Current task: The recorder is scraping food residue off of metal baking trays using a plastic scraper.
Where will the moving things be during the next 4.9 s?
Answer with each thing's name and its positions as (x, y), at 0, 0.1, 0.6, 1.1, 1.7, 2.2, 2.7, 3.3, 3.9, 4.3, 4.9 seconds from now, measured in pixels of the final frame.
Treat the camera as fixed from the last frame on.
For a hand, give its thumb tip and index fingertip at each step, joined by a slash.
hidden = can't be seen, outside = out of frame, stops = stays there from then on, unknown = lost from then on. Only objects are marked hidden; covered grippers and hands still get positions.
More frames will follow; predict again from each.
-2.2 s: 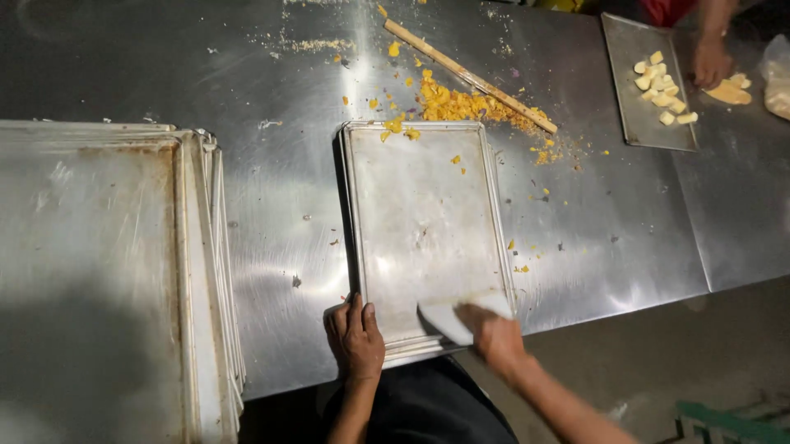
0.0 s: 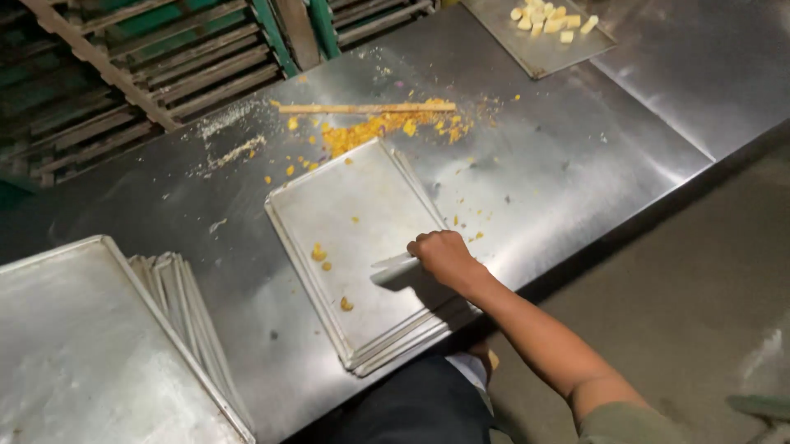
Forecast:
white plastic scraper: (400, 261) (390, 275) (378, 293) (383, 287) (394, 295) (422, 311) (427, 316) (372, 204) (386, 306) (402, 336) (393, 309)
metal baking tray: (360, 244) (360, 244) (360, 244) (360, 244) (349, 256) (355, 242) (367, 239) (371, 227) (373, 215) (384, 226) (383, 220)
right hand: (427, 258)/(419, 252) (411, 268)/(410, 269) (392, 284)/(395, 287) (397, 284)/(394, 283) (404, 305)/(399, 296) (437, 321)/(417, 302) (443, 314)/(419, 301) (390, 200)/(376, 198) (388, 312)/(385, 307) (405, 351)/(391, 332) (401, 324)/(390, 314)

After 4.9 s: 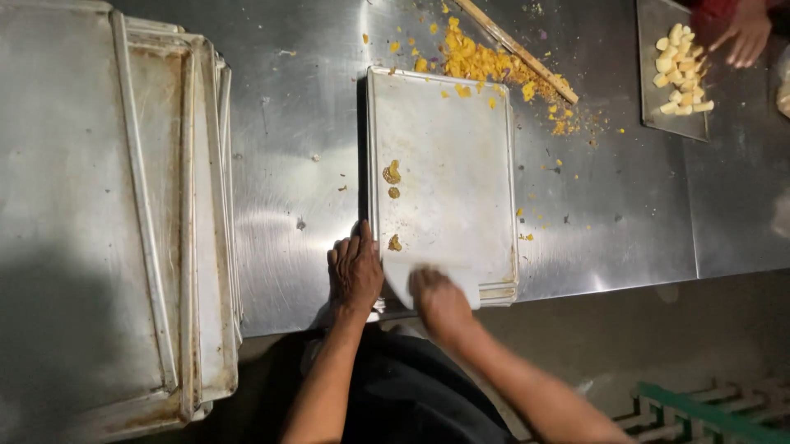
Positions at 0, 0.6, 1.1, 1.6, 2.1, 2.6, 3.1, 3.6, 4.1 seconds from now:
white plastic scraper: (427, 277) (427, 282) (408, 209) (402, 243) (410, 259) (409, 178) (414, 87) (466, 121) (458, 110)
metal baking tray: (442, 180) (438, 186) (437, 183) (428, 186) (445, 189) (437, 174) (439, 177) (447, 196) (443, 200)
left hand: (375, 244)/(363, 221) (378, 251)/(364, 228) (376, 251)/(362, 227) (375, 253)/(358, 230) (373, 248)/(357, 224) (373, 244)/(359, 225) (377, 243)/(363, 222) (377, 255)/(363, 232) (367, 259)/(356, 241)
right hand: (428, 296)/(420, 279) (427, 281)/(420, 269) (427, 250)/(416, 239) (425, 246)/(414, 237) (435, 251)/(425, 245) (420, 216)/(411, 209) (432, 126)/(421, 118) (485, 138)/(465, 119) (467, 134)/(457, 125)

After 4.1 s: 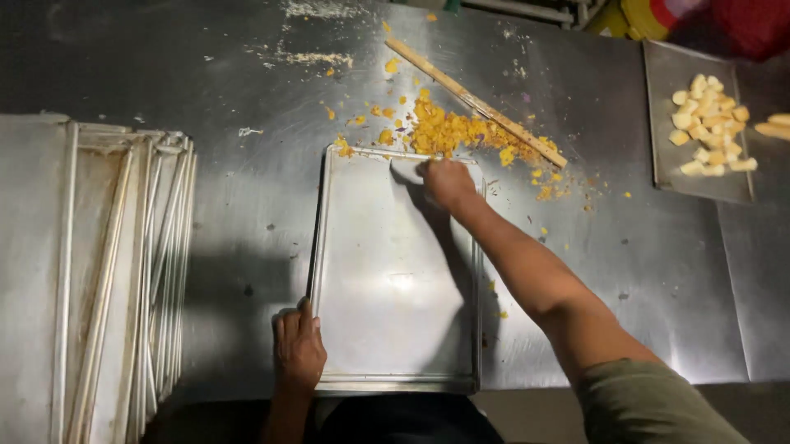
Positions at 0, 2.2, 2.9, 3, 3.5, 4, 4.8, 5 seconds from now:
white plastic scraper: (422, 168) (384, 356) (374, 367) (381, 372) (391, 165) (354, 344) (354, 156) (355, 235)
metal baking tray: (395, 261) outside (15, 257) stops
metal baking tray: hidden (367, 237) (367, 241) (365, 237) (355, 237) (350, 228) (355, 243) (355, 242)
left hand: (318, 319)/(308, 300) outside (291, 298)/(281, 276) (291, 296)/(282, 274) (286, 302)/(275, 281) (275, 301)/(277, 289) (278, 305)/(276, 288) (288, 306)/(279, 292)
right hand: (432, 191)/(423, 182) (393, 382)/(384, 353) (366, 395)/(371, 362) (387, 401)/(379, 363) (415, 176)/(395, 157) (348, 363)/(337, 331) (363, 158)/(358, 156) (374, 243)/(360, 228)

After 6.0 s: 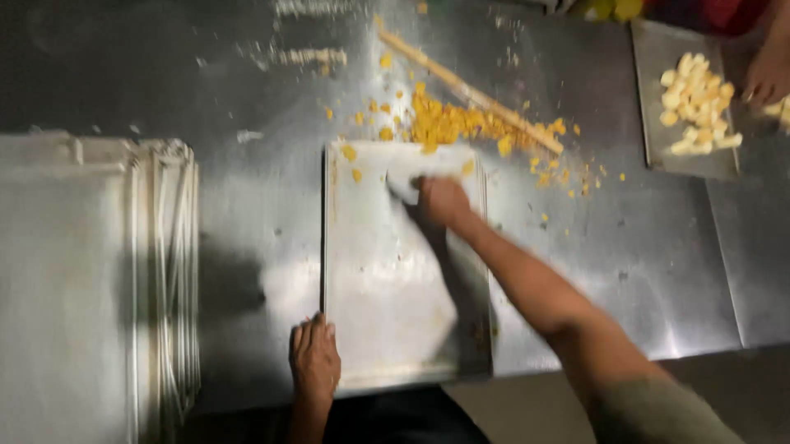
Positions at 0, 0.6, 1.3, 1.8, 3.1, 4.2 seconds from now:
white plastic scraper: (410, 187) (358, 241) (429, 297) (420, 311) (441, 236) (468, 323)
metal baking tray: (405, 259) (373, 262) (360, 263) (374, 266) (385, 302) (441, 283)
left hand: (330, 330)/(321, 321) (323, 331)/(311, 320) (306, 332)/(296, 323) (309, 333)/(301, 324) (281, 340)/(272, 344) (321, 325)/(303, 338)
right hand: (414, 205)/(415, 186) (356, 254)/(354, 242) (410, 308)/(419, 313) (410, 324)/(422, 318) (450, 256)/(449, 253) (477, 324)/(469, 306)

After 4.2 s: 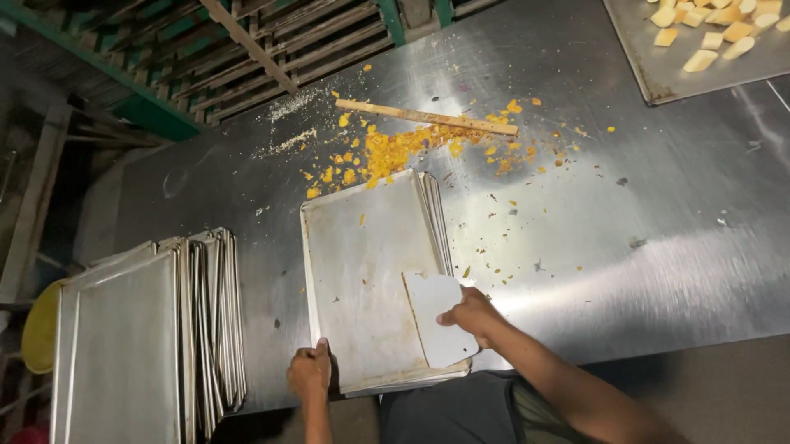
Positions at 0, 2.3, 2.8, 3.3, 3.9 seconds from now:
white plastic scraper: (438, 317) (349, 376) (351, 379) (327, 209) (331, 333)
metal baking tray: (377, 281) (52, 356) stops
metal baking tray: hidden (315, 287) (295, 270) stops
left hand: (324, 342)/(315, 355) (63, 366)/(69, 350) (276, 332)/(268, 322) (284, 338)/(274, 327) (278, 338)/(277, 328)
right hand: (441, 316)/(442, 300) (353, 397)/(349, 378) (355, 396)/(343, 368) (343, 231)/(347, 232) (343, 354)/(328, 333)

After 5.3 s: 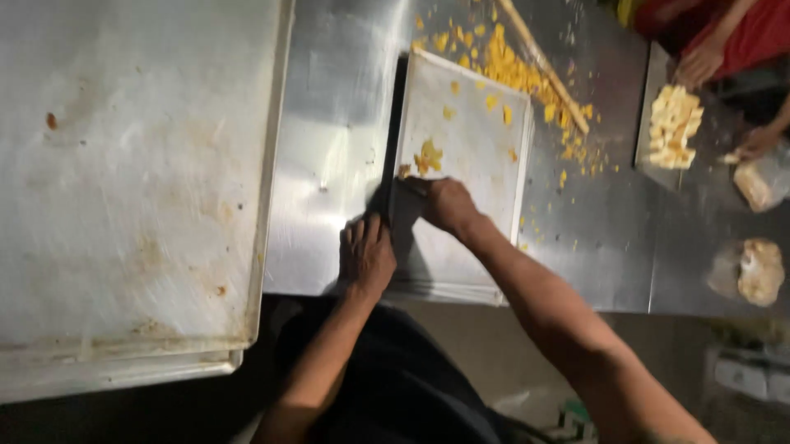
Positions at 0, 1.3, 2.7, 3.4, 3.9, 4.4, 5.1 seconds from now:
white plastic scraper: (417, 186) (436, 125) (485, 118) (497, 222) (477, 181) (475, 183) (452, 86)
metal baking tray: (457, 175) (465, 171) (475, 177) (488, 169) (491, 171) (488, 170) (477, 178)
left hand: (385, 244)/(383, 227) (398, 238)/(388, 214) (405, 234)/(397, 212) (407, 232)/(403, 210) (407, 232)/(402, 211) (401, 230)/(395, 209) (401, 229)/(394, 206)
right hand: (427, 239)/(417, 228) (444, 144)/(434, 130) (495, 138)/(480, 114) (519, 248)/(503, 217) (491, 206)/(486, 182) (486, 211)/(480, 187) (474, 97)/(467, 97)

